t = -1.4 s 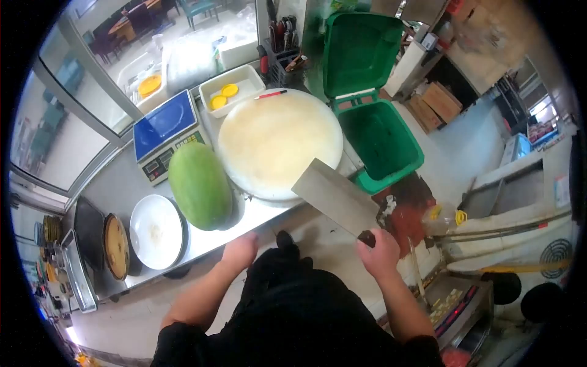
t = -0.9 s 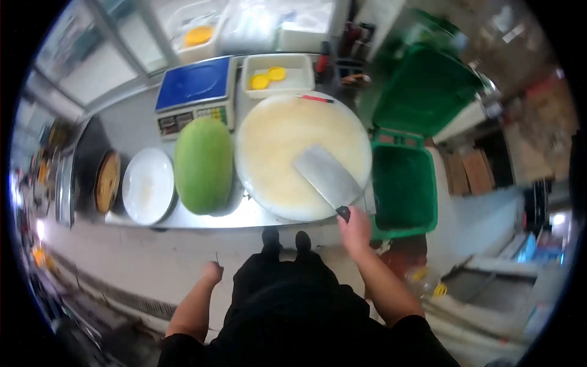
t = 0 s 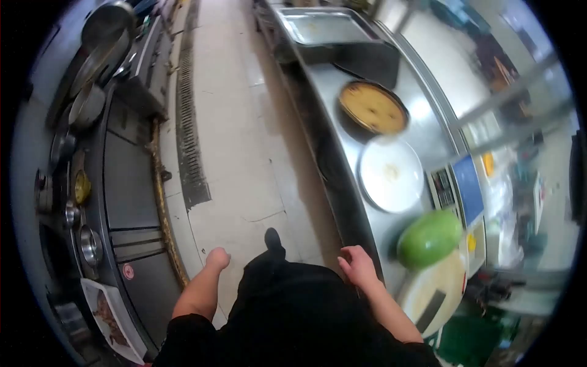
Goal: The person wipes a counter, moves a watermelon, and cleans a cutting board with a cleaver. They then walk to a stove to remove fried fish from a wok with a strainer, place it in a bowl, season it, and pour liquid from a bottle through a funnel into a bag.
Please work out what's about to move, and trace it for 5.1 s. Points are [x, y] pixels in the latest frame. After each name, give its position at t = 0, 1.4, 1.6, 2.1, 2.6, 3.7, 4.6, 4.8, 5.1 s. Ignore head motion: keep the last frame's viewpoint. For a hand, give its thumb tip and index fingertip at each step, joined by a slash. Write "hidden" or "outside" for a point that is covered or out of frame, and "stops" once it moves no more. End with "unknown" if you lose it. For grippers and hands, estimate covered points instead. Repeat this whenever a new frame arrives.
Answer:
left hand: [225, 257]/[223, 259] [175, 49]/[175, 53] [182, 29]/[182, 31] [180, 35]/[176, 39] outside outside outside outside outside
right hand: [341, 259]/[346, 249] [218, 3]/[221, 5] outside outside outside outside outside outside outside

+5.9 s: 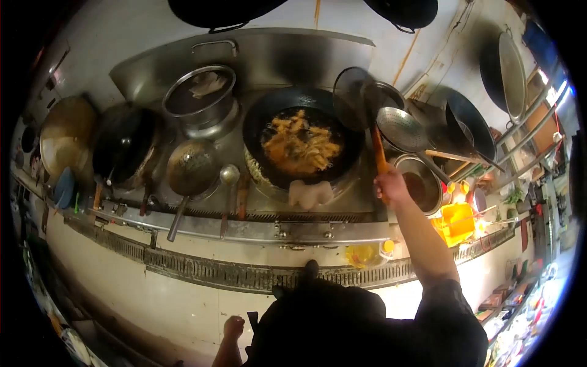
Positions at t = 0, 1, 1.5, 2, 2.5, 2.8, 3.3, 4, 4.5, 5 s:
mesh strainer with wooden handle: [360, 108] [318, 141] [302, 127] [321, 115] [294, 125] [292, 138] [334, 120] [311, 143] stops
batch of golden fried pieces: [300, 144] [296, 144] [281, 146] [291, 142] [282, 156] [299, 154] [301, 149] [308, 151] stops
left hand: [241, 321]/[242, 321] [256, 335]/[254, 334] [259, 337]/[260, 337] [263, 342]/[263, 343] [263, 338]/[263, 338] [258, 335]/[258, 335] [264, 337]/[262, 337] [265, 346]/[265, 346] [270, 354]/[268, 354] [255, 354]/[254, 354]
right hand: [378, 177]/[377, 167] [347, 194]/[346, 191] [345, 186]/[341, 180] [349, 169]/[342, 163] [363, 194]/[351, 179] [358, 210]/[347, 193] [368, 189]/[366, 167] [331, 271]/[326, 264] [341, 266]/[335, 253] [309, 270]/[313, 264]

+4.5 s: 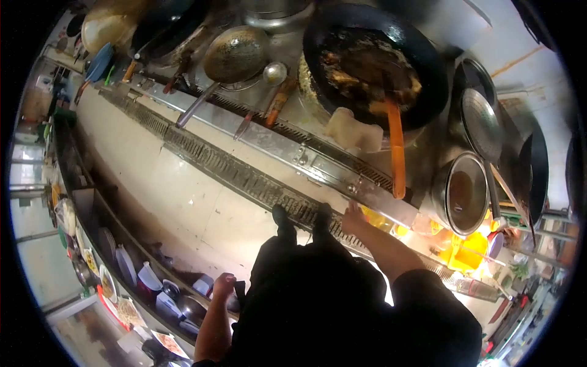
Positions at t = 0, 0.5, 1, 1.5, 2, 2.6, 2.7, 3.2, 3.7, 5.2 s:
mesh strainer with wooden handle: [379, 79] [379, 79] [379, 79] [379, 79] [379, 79] [379, 79] [379, 79] [389, 80] [432, 69] [372, 69]
batch of golden fried pieces: [374, 81] [374, 81] [374, 81] [374, 81] [374, 81] [374, 81] [374, 81] [374, 81] [374, 81] [364, 49]
left hand: [233, 277]/[232, 275] [219, 269]/[219, 268] [165, 250]/[166, 250] [168, 255]/[170, 255] [170, 255]/[172, 255] [177, 235]/[178, 234] [178, 227]/[179, 226] [203, 208]/[204, 209] [236, 248]/[235, 247] [227, 242]/[227, 243]
right hand: [347, 225]/[349, 208] [314, 212]/[322, 208] [229, 141]/[230, 142] [233, 136]/[234, 137] [236, 136]/[238, 137] [207, 174]/[210, 173] [227, 167]/[230, 164] [408, 171]/[424, 145] [453, 155]/[459, 132] [396, 130]/[395, 134]

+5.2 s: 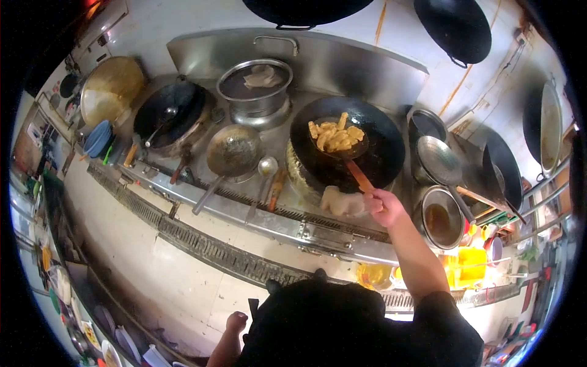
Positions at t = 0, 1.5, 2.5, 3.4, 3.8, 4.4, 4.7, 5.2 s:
mesh strainer with wooden handle: [344, 150] [458, 164] [397, 143] [454, 142] [459, 148] [439, 166] [441, 166] hidden
batch of golden fried pieces: [336, 136] [446, 164] [438, 162] [438, 162] [438, 162] [438, 162] [438, 162] hidden
left hand: [245, 316]/[244, 317] [251, 308]/[249, 309] [249, 305]/[246, 305] [247, 304]/[247, 304] [249, 308]/[248, 309] [254, 311]/[253, 312] [258, 312]/[259, 313] [270, 349]/[269, 350]
right hand: [371, 190]/[371, 193] [450, 213]/[451, 208] [415, 211]/[415, 205] [453, 206]/[454, 199] [458, 214]/[463, 200] [426, 223]/[435, 213] [426, 221]/[437, 207] [308, 286]/[301, 277]

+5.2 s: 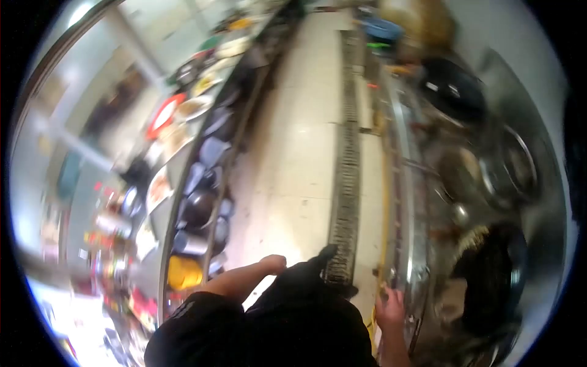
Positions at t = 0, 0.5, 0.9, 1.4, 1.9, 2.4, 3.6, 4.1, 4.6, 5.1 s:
whole battered fish: hidden [190, 107] [190, 107] [190, 107] [186, 110] [190, 106] [338, 202] [432, 256] [452, 248] [451, 249]
left hand: [282, 270]/[279, 268] [238, 260]/[237, 262] [196, 254]/[197, 258] [210, 261]/[213, 265] [204, 237]/[206, 241] [199, 238]/[202, 241] [313, 217]/[328, 195] [418, 278]/[437, 246] [435, 271]/[457, 240] [449, 269]/[454, 243]
right hand: [380, 299]/[387, 289] [313, 255]/[317, 246] [240, 193]/[240, 184] [193, 122]/[192, 116] [185, 114]/[183, 101] [181, 97]/[183, 103] [315, 235]/[360, 207] [417, 282]/[457, 269] [433, 275]/[476, 261] [440, 273]/[467, 262]

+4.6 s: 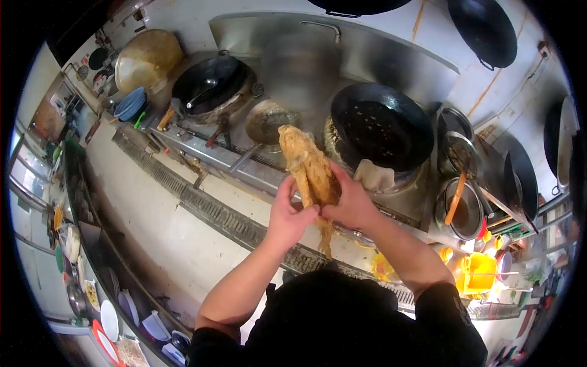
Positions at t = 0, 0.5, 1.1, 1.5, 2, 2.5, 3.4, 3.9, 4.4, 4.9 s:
whole battered fish: [311, 176] [314, 175] [348, 204] [392, 199] [424, 165] [406, 158] [384, 134] stops
left hand: [315, 208]/[300, 174] [323, 192]/[304, 174] [331, 180]/[344, 178] [372, 181]/[384, 179] [348, 210]/[352, 213] [258, 271]/[261, 274] [264, 288]/[261, 287] stops
right hand: [321, 210]/[333, 159] [325, 199]/[332, 165] [374, 187]/[355, 188] [385, 219]/[419, 186] [442, 169]/[445, 163] [415, 153]/[426, 150] [392, 256]/[399, 243] [382, 293]/[383, 293] [377, 286]/[380, 285] [377, 288]/[380, 287]

